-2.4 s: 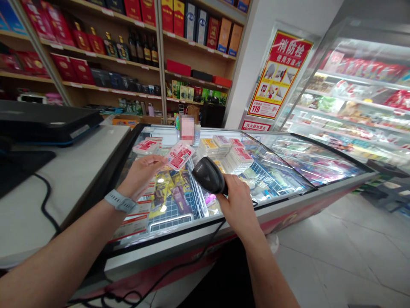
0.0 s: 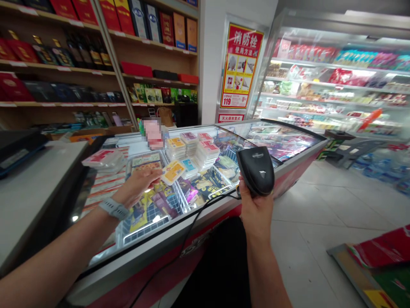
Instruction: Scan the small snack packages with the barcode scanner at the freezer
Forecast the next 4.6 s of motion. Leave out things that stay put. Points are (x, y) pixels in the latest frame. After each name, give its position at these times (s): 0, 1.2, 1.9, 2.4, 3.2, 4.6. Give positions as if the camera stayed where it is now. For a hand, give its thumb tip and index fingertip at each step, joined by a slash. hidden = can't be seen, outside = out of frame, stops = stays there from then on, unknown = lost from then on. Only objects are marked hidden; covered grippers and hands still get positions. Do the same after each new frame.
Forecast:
black barcode scanner: (256, 171) (163, 170) (163, 169) (165, 168) (188, 169) (263, 177)
yellow-label snack package: (173, 172) (140, 159) (139, 158) (123, 156) (97, 154) (94, 155)
left hand: (166, 172)/(163, 175) (126, 160)/(128, 160) (124, 160)/(126, 160) unknown
right hand: (241, 183)/(244, 175) (173, 180)/(171, 173) (173, 180)/(171, 172) (177, 180)/(174, 171) (195, 181)/(194, 172) (247, 186)/(249, 179)

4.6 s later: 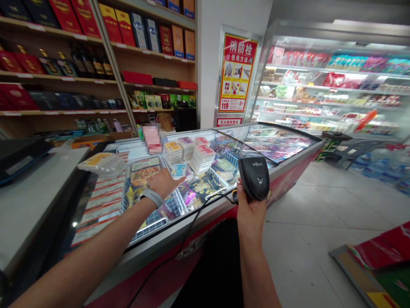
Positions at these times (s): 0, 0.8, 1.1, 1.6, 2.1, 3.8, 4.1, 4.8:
black barcode scanner: (254, 177) (178, 165) (158, 168) (154, 169) (157, 169) (260, 176) (262, 177) (224, 158)
blue-label snack package: (179, 170) (136, 161) (130, 158) (130, 157) (121, 156) (93, 158) stops
purple-label snack package: hidden hidden hidden hidden hidden (186, 170) (170, 178) (147, 165)
left hand: (186, 177)/(170, 175) (137, 173)/(126, 161) (129, 170)/(116, 159) (127, 170)/(114, 157) (123, 168)/(106, 157) (192, 174)/(179, 170) (175, 185)/(163, 177) (148, 177)/(139, 164)
right hand: (239, 186)/(242, 179) (183, 177)/(184, 170) (165, 179)/(166, 175) (163, 180)/(163, 174) (166, 180)/(165, 174) (247, 181)/(247, 177) (248, 181)/(248, 177) (213, 169)/(221, 163)

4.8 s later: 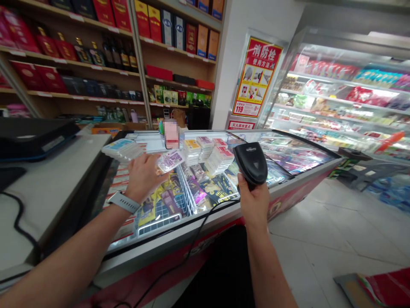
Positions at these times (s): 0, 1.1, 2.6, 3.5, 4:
black barcode scanner: (251, 164) (180, 163) (201, 164) (233, 169) (252, 171)
purple-label snack package: (170, 160) (151, 147) hidden (121, 141) (121, 141)
left hand: (168, 172)/(161, 157) (152, 159)/(139, 145) unknown
right hand: (240, 174)/(245, 168) (186, 175)/(187, 170) (205, 178)/(206, 172) (229, 181)/(231, 178) (244, 182)/(246, 177)

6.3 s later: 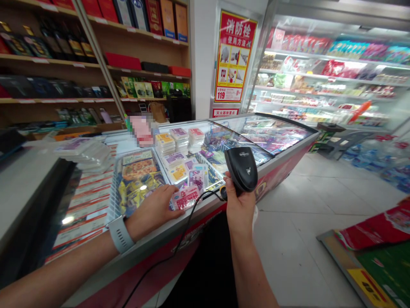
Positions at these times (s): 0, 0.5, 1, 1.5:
black barcode scanner: (242, 170) (240, 170) (232, 165) (164, 170)
red-label snack package: (186, 198) (168, 203) (145, 179) (126, 161)
left hand: (183, 207)/(179, 193) (156, 212)/(161, 191) (136, 190)/(134, 173) (118, 174)/(104, 160)
right hand: (228, 180)/(230, 173) (227, 180)/(230, 173) (220, 176)/(224, 170) (167, 183)/(171, 178)

